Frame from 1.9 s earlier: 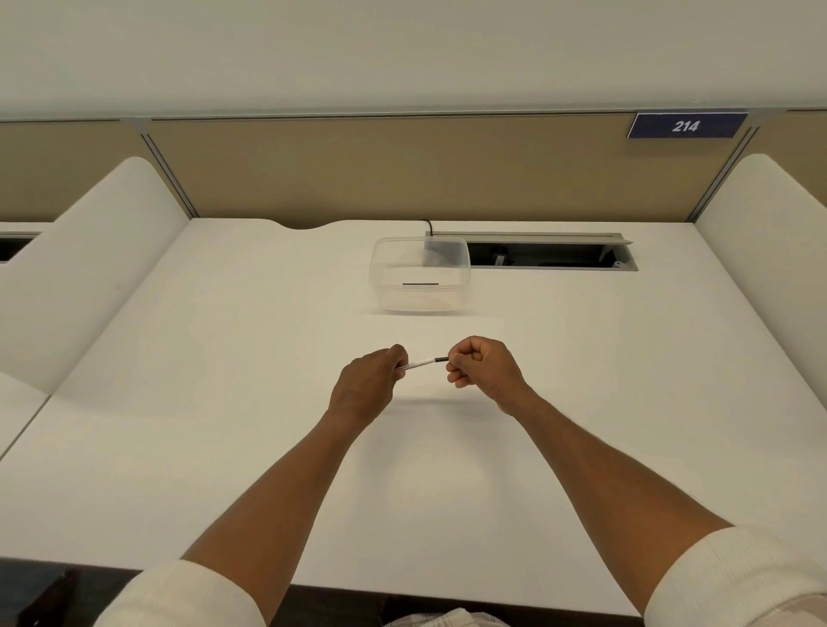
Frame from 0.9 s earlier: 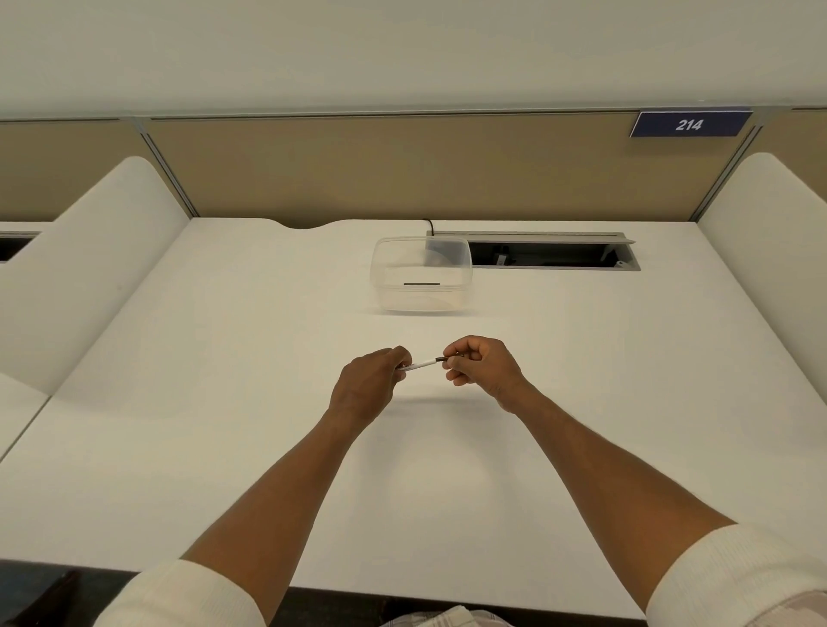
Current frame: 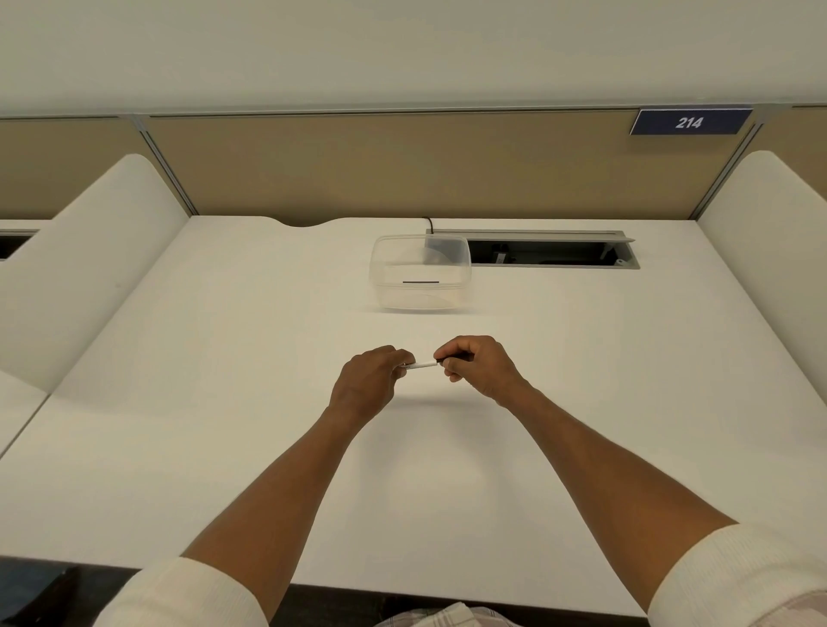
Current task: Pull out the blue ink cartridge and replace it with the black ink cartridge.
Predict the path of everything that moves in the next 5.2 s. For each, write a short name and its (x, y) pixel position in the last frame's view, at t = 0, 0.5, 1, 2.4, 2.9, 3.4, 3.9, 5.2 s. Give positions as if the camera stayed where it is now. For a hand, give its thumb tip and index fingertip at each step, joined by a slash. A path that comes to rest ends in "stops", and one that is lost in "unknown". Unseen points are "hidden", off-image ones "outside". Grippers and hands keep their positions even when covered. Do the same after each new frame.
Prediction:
white pen with black cap: (419, 366) (418, 365) (420, 367) (420, 367) (423, 366) (422, 369) (413, 371) (417, 383)
left hand: (396, 367)/(409, 365) (397, 368)/(408, 366) (398, 368)/(411, 366) (402, 367)/(411, 370) (409, 366)/(418, 369) (412, 369)/(417, 370) (406, 374)/(408, 373) (412, 385)/(412, 382)
right hand: (451, 364)/(439, 360) (451, 363)/(440, 358) (452, 364)/(442, 361) (453, 362)/(450, 362) (459, 356)/(454, 359) (460, 361)/(460, 374) (451, 371)/(457, 385) (449, 372)/(464, 396)

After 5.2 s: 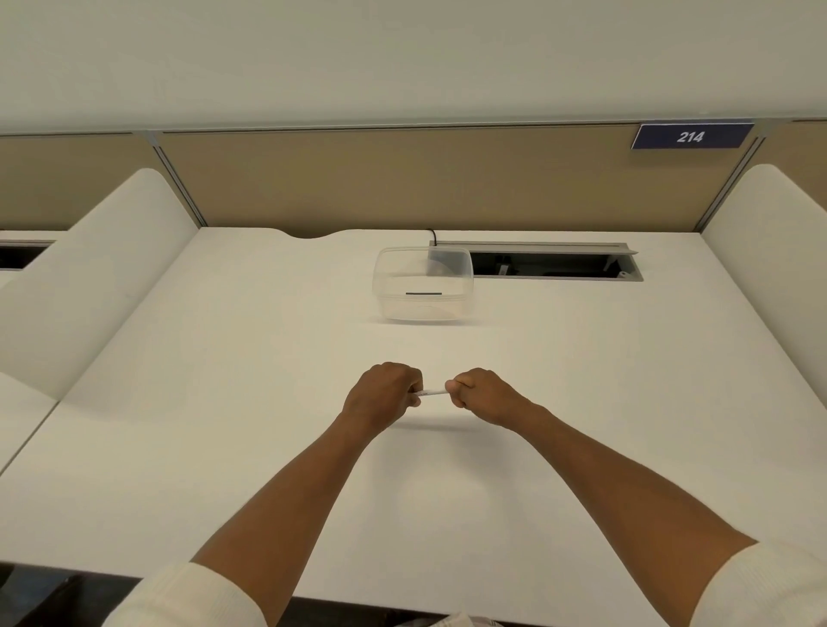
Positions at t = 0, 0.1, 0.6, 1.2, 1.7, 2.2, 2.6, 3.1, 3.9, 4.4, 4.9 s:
white pen with black cap: (417, 394) (419, 392) (418, 381) (415, 384) (415, 381) (404, 374) (408, 374) (409, 376) (433, 352) (437, 363) (446, 380)
left hand: (413, 396)/(412, 394) (413, 395)/(412, 392) (399, 382)/(405, 392) (408, 387)/(406, 384) (408, 382)/(410, 379) (400, 381)/(401, 377) (402, 372)/(412, 369) (404, 374)/(407, 375) (418, 352)/(410, 321) (432, 352)/(420, 329) (448, 366)/(443, 340)
right hand: (450, 384)/(464, 408) (450, 382)/(464, 405) (449, 373)/(456, 378) (449, 379)/(452, 401) (452, 378)/(457, 384) (449, 373)/(451, 389) (449, 375)/(455, 377) (455, 381)/(456, 394) (452, 375)/(448, 379) (449, 396)/(451, 396) (445, 411)/(450, 399)

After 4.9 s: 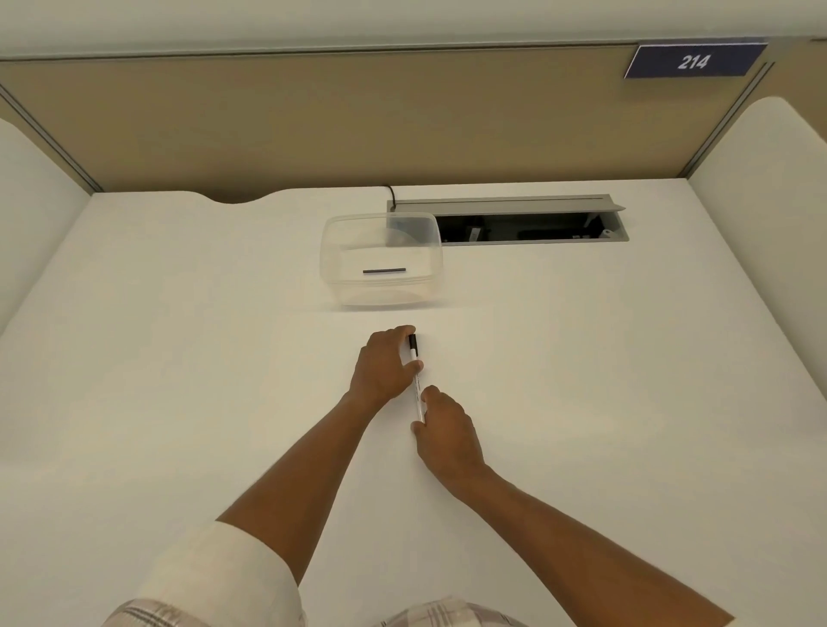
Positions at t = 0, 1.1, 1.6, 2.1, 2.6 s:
left hand: (419, 364)/(411, 331) (416, 362)/(413, 333) (407, 365)/(398, 335) (389, 390)/(377, 352) (390, 389)/(375, 352)
right hand: (418, 421)/(423, 405) (412, 422)/(420, 407) (427, 405)/(431, 395) (450, 388)/(461, 356) (451, 387)/(460, 355)

